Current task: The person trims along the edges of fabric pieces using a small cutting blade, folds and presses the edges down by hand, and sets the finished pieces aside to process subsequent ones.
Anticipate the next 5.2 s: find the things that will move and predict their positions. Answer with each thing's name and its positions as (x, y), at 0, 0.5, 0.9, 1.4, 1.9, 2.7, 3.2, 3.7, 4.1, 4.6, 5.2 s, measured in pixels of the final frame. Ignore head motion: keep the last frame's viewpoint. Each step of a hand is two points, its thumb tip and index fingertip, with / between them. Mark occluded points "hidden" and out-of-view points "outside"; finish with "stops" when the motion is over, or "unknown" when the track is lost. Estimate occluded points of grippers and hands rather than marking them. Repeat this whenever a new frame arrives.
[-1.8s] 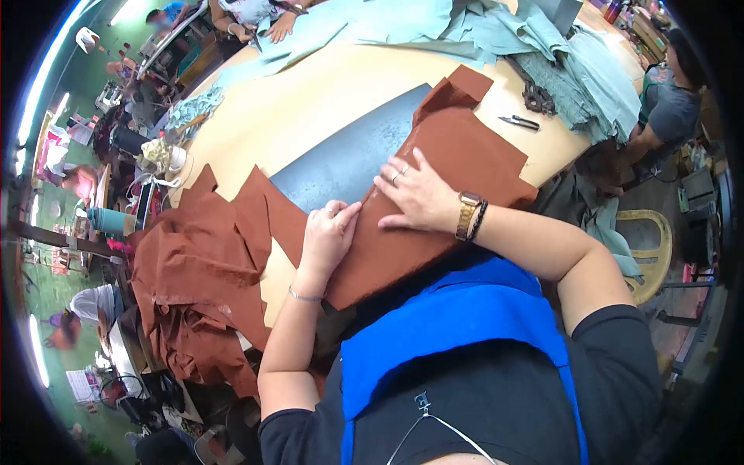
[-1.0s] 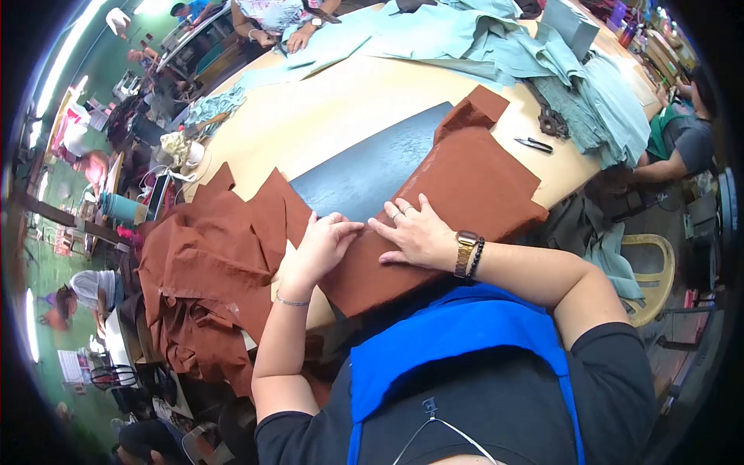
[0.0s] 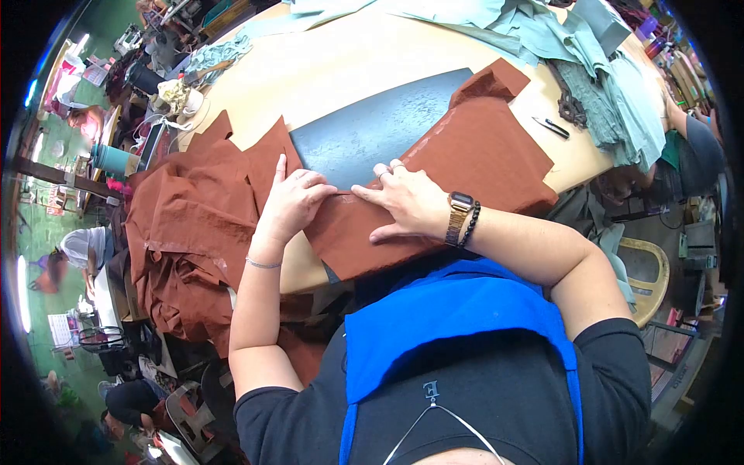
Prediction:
rust-brown fabric panel: (424, 203) (429, 179) (415, 196) (225, 360) (237, 454) hidden hidden hidden hidden hidden hidden
rust-brown fabric panel: (192, 207) (192, 207) (192, 207) (192, 207) (192, 207) (192, 207) (188, 198) (325, 138) (320, 135) (384, 103) (396, 105)
left hand: (322, 193)/(330, 191) (317, 196)/(325, 191) (345, 250)/(311, 241) (159, 423)/(158, 407) (220, 426)/(220, 425) (259, 295)/(237, 285) (221, 227)/(222, 224) (365, 168)/(359, 151) (288, 174)/(257, 155) (268, 162)/(235, 153) (367, 194)/(341, 191)
right hand: (374, 240)/(357, 185) (363, 241)/(344, 189) (394, 234)/(381, 179) (407, 156)/(401, 130) (406, 164)/(398, 141) (613, 460)/outside (417, 176)/(395, 188) (422, 132)/(417, 142) (379, 174)/(374, 152) (484, 133)/(490, 121) (536, 122)/(542, 109)

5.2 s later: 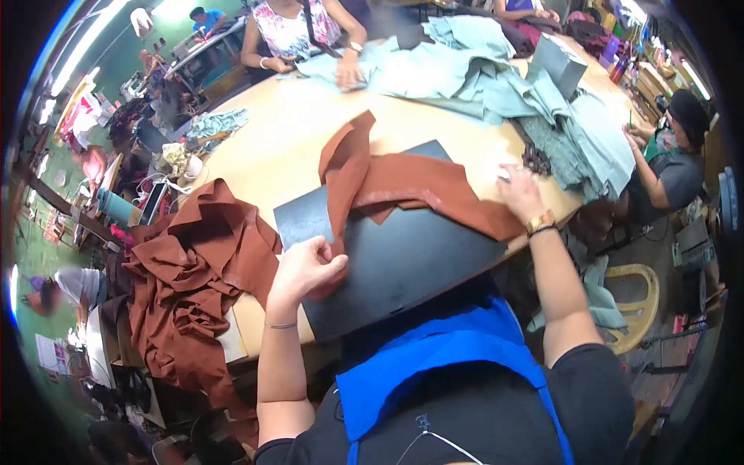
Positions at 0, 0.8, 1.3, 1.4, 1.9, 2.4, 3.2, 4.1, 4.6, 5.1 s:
rust-brown fabric panel: (372, 180) (367, 166) (360, 171) (359, 174) (346, 177) (351, 178) (356, 175) (358, 181) (346, 206) (353, 189)
small black thread snips: (505, 176) (435, 161) (385, 192) (385, 185) (379, 200) (372, 215) (372, 216) (397, 211) (332, 267) (493, 190)
left hand: (345, 261)/(324, 259) (324, 200)/(323, 194) (348, 233)/(348, 213) (351, 242)/(357, 219) (327, 213)/(334, 200) (327, 220)/(344, 221) (325, 220)/(337, 221) (299, 255)/(275, 240) outside (379, 232)/(370, 204)
right hand: (500, 180)/(504, 167) (430, 167)/(437, 158) (380, 192)/(381, 208) (371, 186)/(385, 201) (397, 178)/(390, 199) (370, 202)/(355, 220) (370, 207)/(361, 224) (383, 221)/(382, 213) (336, 285)/(323, 263) (480, 195)/(489, 188)

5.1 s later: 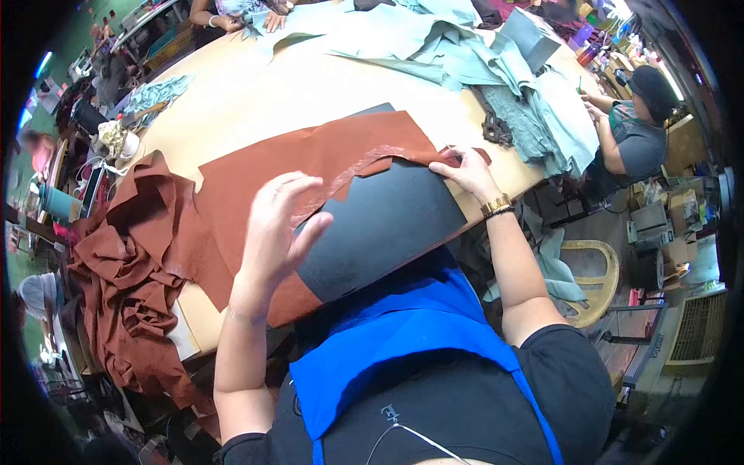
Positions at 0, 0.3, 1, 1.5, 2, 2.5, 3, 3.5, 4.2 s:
rust-brown fabric panel: (296, 157) (273, 176) (264, 175) (262, 177) (257, 179) (254, 180) (253, 180) (247, 193) (344, 207)
small black thread snips: (451, 159) (442, 119) (362, 181) (353, 178) (352, 174) (347, 175) (347, 176) (382, 168) (483, 140)
left hand: (325, 211)/(315, 178) (290, 223)/(265, 195) (317, 180)/(316, 178) (314, 175)/(312, 174) (314, 174)/(312, 173) (313, 173)/(311, 172) (313, 174)/(311, 172) (302, 190)/(298, 181) (330, 175)/(310, 137)
right hand: (436, 164)/(446, 157) (422, 120)/(431, 115) (360, 165)/(347, 182) (353, 160)/(340, 175) (354, 159)/(339, 170) (349, 160)/(335, 171) (349, 161)/(335, 175) (384, 151)/(366, 165) (363, 243)/(386, 212)

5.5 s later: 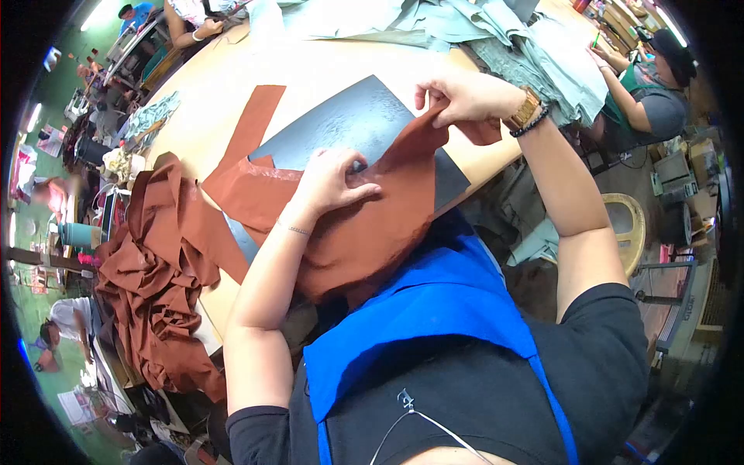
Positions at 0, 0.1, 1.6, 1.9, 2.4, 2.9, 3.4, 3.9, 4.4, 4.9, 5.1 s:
rust-brown fabric panel: (355, 227) (358, 224) (347, 224) (344, 223) (333, 223) (325, 218) (358, 207) (365, 213) (362, 229) (354, 236) (352, 248)
left hand: (377, 193)/(360, 163) (376, 191)/(359, 167) (334, 183)/(349, 176) (309, 180)/(323, 173) (302, 179)/(316, 171) (265, 171)/(247, 147) (312, 244)/(288, 220) (337, 207)/(330, 193) (329, 225)/(329, 214) (328, 226)/(328, 216) (319, 245)/(321, 235)
right hand: (440, 121)/(427, 103) (448, 116)/(435, 98) (390, 180)/(372, 169) (383, 185)/(366, 172) (364, 182)/(334, 168) (414, 179)/(411, 170) (378, 112)/(370, 95) (363, 171)/(345, 156) (365, 202)/(340, 175) (353, 220)/(330, 188) (352, 243)/(331, 206)

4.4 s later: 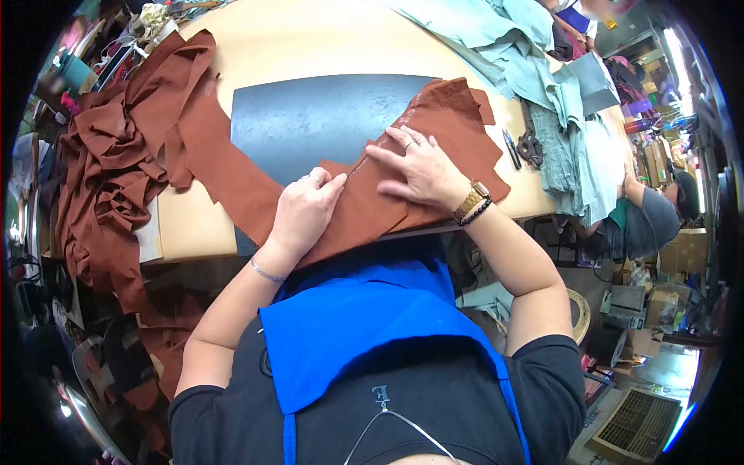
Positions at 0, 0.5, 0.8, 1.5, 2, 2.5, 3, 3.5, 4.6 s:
rust-brown fabric panel: (366, 209) (357, 213) (349, 223) (340, 226) (328, 224) (331, 218) (171, 295) (135, 411) hidden
left hand: (338, 189)/(343, 179) (336, 190)/(341, 180) (319, 204)/(324, 195) (281, 209)/(289, 208) (272, 208)/(279, 200) (289, 281)/(277, 259) (90, 375)/(90, 355) (113, 377)/(121, 386) outside
right hand: (382, 186)/(372, 149) (364, 197)/(360, 156) (351, 218)/(350, 173) (337, 251)/(317, 199) (328, 253)/(302, 200) (363, 239)/(353, 178) (342, 160)/(336, 129) (346, 170)/(338, 151) (356, 144)/(376, 105)

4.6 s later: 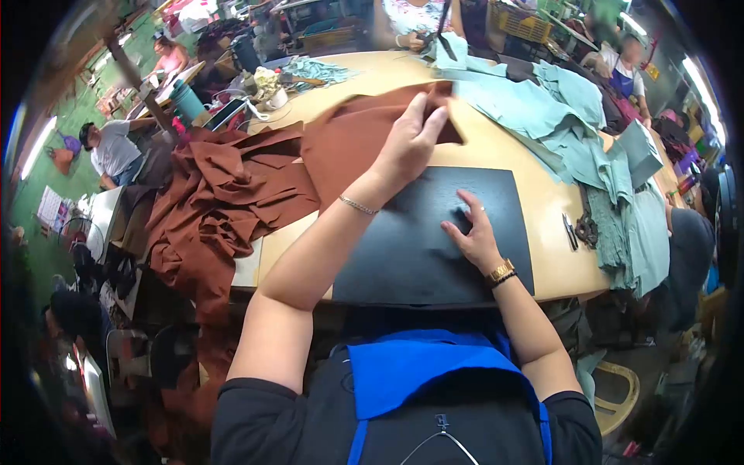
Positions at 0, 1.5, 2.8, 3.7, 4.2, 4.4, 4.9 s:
rust-brown fabric panel: (360, 139) (440, 225) (434, 235) (475, 214) (473, 220) (471, 200) (437, 184)
small black thread snips: (570, 231) (570, 231) (570, 231) (571, 216) (590, 223) (568, 229) (509, 245)
left hand: (442, 111)/(443, 107) (324, 257)/(339, 242) (270, 227)/(286, 224) (377, 219)/(382, 225) (398, 212)/(405, 207) (381, 180)/(386, 170) (401, 254)/(397, 235)
right hand: (443, 225)/(459, 194) (470, 183)/(467, 164) (508, 227)/(514, 218) (568, 217)/(569, 212) (569, 218)/(575, 215) (557, 121)/(559, 108) (464, 205)/(464, 196)

